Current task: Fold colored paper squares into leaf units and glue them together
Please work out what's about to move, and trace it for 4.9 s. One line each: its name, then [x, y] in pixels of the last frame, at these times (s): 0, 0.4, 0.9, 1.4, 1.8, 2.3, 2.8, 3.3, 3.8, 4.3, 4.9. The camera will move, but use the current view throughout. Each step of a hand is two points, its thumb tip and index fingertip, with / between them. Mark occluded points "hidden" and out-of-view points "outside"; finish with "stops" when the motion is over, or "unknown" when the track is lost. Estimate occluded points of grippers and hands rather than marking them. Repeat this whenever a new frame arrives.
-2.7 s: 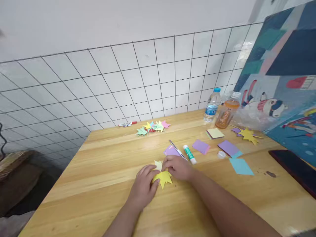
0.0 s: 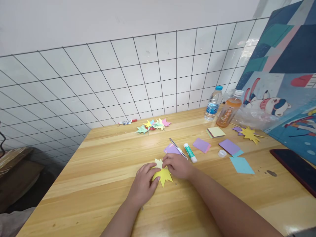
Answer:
yellow and cream paper leaf: [162, 174] [163, 174] [162, 173] [162, 174] [162, 174] [162, 175] [161, 173] [158, 172] [159, 141] [165, 120] [164, 124]
left hand: [157, 177]/[161, 171] [158, 177]/[161, 170] [158, 177]/[161, 170] [158, 177]/[161, 170] [158, 177]/[161, 170] [158, 177]/[162, 170] [154, 174]/[159, 167] [140, 163]/[139, 159] [140, 162]/[141, 158] [144, 164]/[145, 161] [147, 165]/[150, 165]
right hand: [170, 165]/[163, 168] [169, 165]/[162, 170] [169, 165]/[162, 170] [169, 166]/[163, 170] [169, 166]/[162, 170] [168, 166]/[161, 170] [169, 166]/[165, 165] [166, 164]/[165, 165] [168, 140]/[167, 141] [169, 124]/[169, 126] [169, 127]/[169, 129]

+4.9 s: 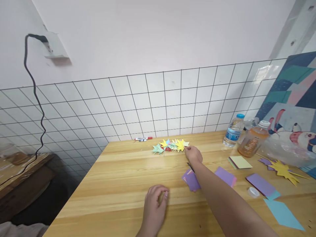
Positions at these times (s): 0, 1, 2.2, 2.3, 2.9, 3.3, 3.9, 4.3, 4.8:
purple paper square: [192, 181] [192, 179] [182, 192] [182, 193] [182, 192] [182, 194] [186, 195] stops
left hand: [167, 192]/[170, 192] [167, 192]/[168, 193] [178, 192]/[180, 192] [177, 191]/[180, 190] [180, 195]/[181, 189] [184, 198]/[182, 192] [186, 200]/[184, 196] [185, 198]/[183, 203] [180, 197]/[179, 204]
right hand: [186, 148]/[185, 150] [193, 187]/[191, 186] [188, 201]/[183, 194] [189, 206]/[181, 195] [188, 191]/[185, 193] [188, 191]/[185, 191] [185, 194]/[183, 191] [186, 192]/[184, 188] [185, 196]/[188, 198]

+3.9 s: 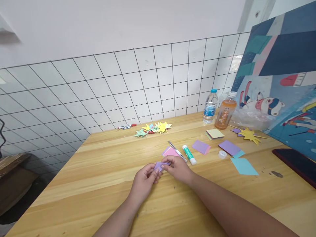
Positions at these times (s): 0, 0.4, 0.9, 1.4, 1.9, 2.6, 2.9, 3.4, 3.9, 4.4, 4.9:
left hand: [161, 170]/[161, 168] [160, 169]/[160, 174] [157, 169]/[156, 176] [156, 168]/[155, 174] [152, 164]/[156, 167] [154, 166]/[157, 167] [155, 166]/[158, 166] [158, 171]/[159, 167] [157, 168]/[156, 164] [159, 169]/[158, 165] [160, 171]/[160, 171]
right hand: [162, 166]/[160, 165] [162, 164]/[161, 162] [161, 168]/[165, 170] [165, 159]/[168, 162] [163, 161]/[166, 162] [163, 162]/[165, 163] [162, 164]/[164, 164] [163, 164]/[162, 160] [165, 172]/[156, 170] [162, 166]/[162, 167] [162, 164]/[163, 164]

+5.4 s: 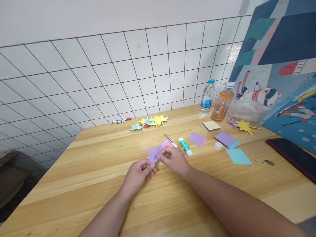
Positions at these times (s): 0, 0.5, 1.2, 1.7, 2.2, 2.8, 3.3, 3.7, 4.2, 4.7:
purple paper square: [154, 155] [153, 156] [153, 157] [153, 157] [153, 158] [156, 157] [158, 156] [157, 156] [160, 161] [160, 161]
left hand: [157, 164]/[155, 168] [157, 165]/[157, 166] [157, 163]/[156, 165] [156, 163]/[155, 164] [156, 162]/[155, 162] [155, 162]/[154, 166] [151, 160]/[151, 165] [154, 161]/[154, 164] [156, 164]/[155, 169] [156, 165]/[156, 168]
right hand: [158, 156]/[158, 157] [157, 159]/[156, 154] [156, 159]/[161, 162] [157, 157]/[160, 161] [156, 159]/[162, 160] [159, 159]/[158, 145] [160, 157]/[159, 149] [159, 158]/[158, 150] [158, 163]/[157, 160] [158, 162]/[154, 157]

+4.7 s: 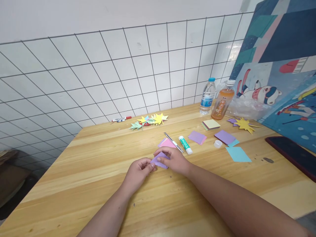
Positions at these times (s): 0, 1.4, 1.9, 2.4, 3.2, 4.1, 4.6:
purple paper square: [160, 159] [160, 163] [161, 164] [160, 165] [155, 162] [156, 168] [157, 166]
left hand: [156, 163]/[156, 166] [156, 162]/[157, 165] [156, 162]/[157, 165] [153, 162]/[154, 167] [156, 163]/[156, 160] [155, 162]/[153, 161] [152, 156]/[156, 164]
right hand: [158, 159]/[154, 155] [158, 159]/[156, 162] stops

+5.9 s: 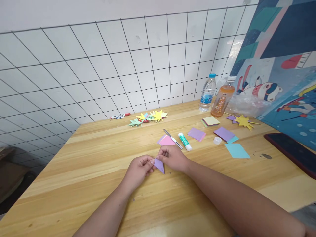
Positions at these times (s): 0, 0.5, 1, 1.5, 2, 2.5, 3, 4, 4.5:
purple paper square: [159, 165] [159, 166] [154, 154] [154, 154] [153, 155] [153, 157] [153, 157] [153, 158] [156, 161]
left hand: [157, 160]/[156, 166] [157, 160]/[156, 164] [152, 154]/[152, 156] [151, 154]/[153, 155] [154, 157]/[154, 154] [157, 160]/[157, 158] [150, 153]/[155, 155] [154, 159]/[156, 156] [154, 161]/[159, 159]
right hand: [157, 158]/[159, 159] [156, 159]/[156, 159] [159, 156]/[154, 150] [160, 152]/[153, 151] [160, 157]/[153, 152] [159, 157]/[151, 155] [160, 160]/[152, 155] [163, 156]/[154, 147] [161, 155]/[155, 153]

